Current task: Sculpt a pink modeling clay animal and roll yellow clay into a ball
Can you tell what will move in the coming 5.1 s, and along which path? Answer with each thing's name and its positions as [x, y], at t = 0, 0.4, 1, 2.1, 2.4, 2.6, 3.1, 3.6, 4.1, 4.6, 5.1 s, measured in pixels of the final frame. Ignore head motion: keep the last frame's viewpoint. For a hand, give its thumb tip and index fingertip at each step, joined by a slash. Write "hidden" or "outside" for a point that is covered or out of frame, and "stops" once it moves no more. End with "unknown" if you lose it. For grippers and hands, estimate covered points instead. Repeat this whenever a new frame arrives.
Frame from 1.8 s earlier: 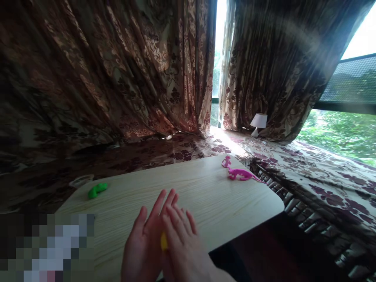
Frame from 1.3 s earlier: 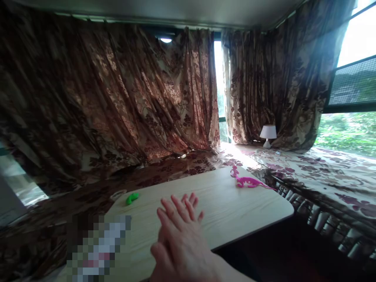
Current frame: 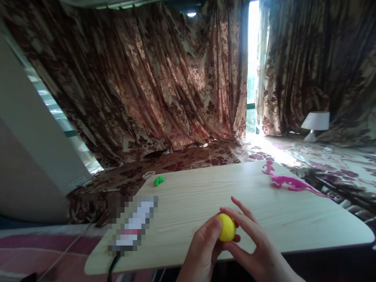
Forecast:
yellow clay ball: [226, 227] [228, 239] [227, 242] [223, 255] [225, 251] [224, 251] [227, 245] [229, 244] [222, 212] [223, 219] [216, 228]
left hand: [221, 219]/[228, 210] [228, 240]/[223, 218] [216, 231]/[223, 226] [218, 232]/[240, 246] [219, 235]/[232, 237] [214, 232]/[233, 245] [219, 237]/[226, 230] [230, 252]/[226, 229] [221, 214]/[223, 202] [200, 220]/[199, 211] [193, 224]/[193, 213]
right hand: [232, 244]/[226, 212] [231, 255]/[226, 221] [232, 260]/[227, 225] [223, 272]/[215, 233] [223, 272]/[218, 231] [226, 267]/[217, 230] [229, 264]/[222, 224] [237, 265]/[225, 233] [230, 215]/[219, 203] [206, 194]/[210, 185] [200, 199]/[204, 189]

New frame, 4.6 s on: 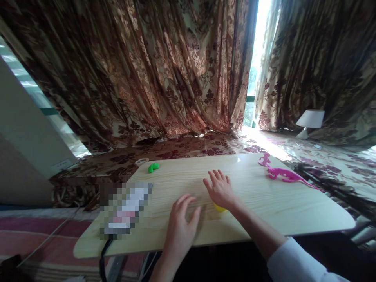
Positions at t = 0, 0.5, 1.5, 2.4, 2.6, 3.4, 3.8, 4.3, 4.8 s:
yellow clay ball: [220, 207] [213, 215] hidden hidden hidden hidden [210, 202] hidden hidden
left hand: [197, 207]/[196, 198] [190, 211]/[190, 201] [192, 212]/[190, 201] [191, 212]/[189, 201] [191, 213]/[189, 201] [192, 213]/[189, 201] [194, 211]/[191, 200] [190, 209]/[192, 200] [189, 210]/[191, 200]
right hand: [204, 182]/[207, 174] [198, 187]/[202, 178] [201, 215]/[203, 199] [195, 188]/[202, 177] [195, 218]/[199, 199] [197, 244]/[199, 213] [197, 184]/[205, 175] [199, 215]/[204, 195] [201, 225]/[202, 202]

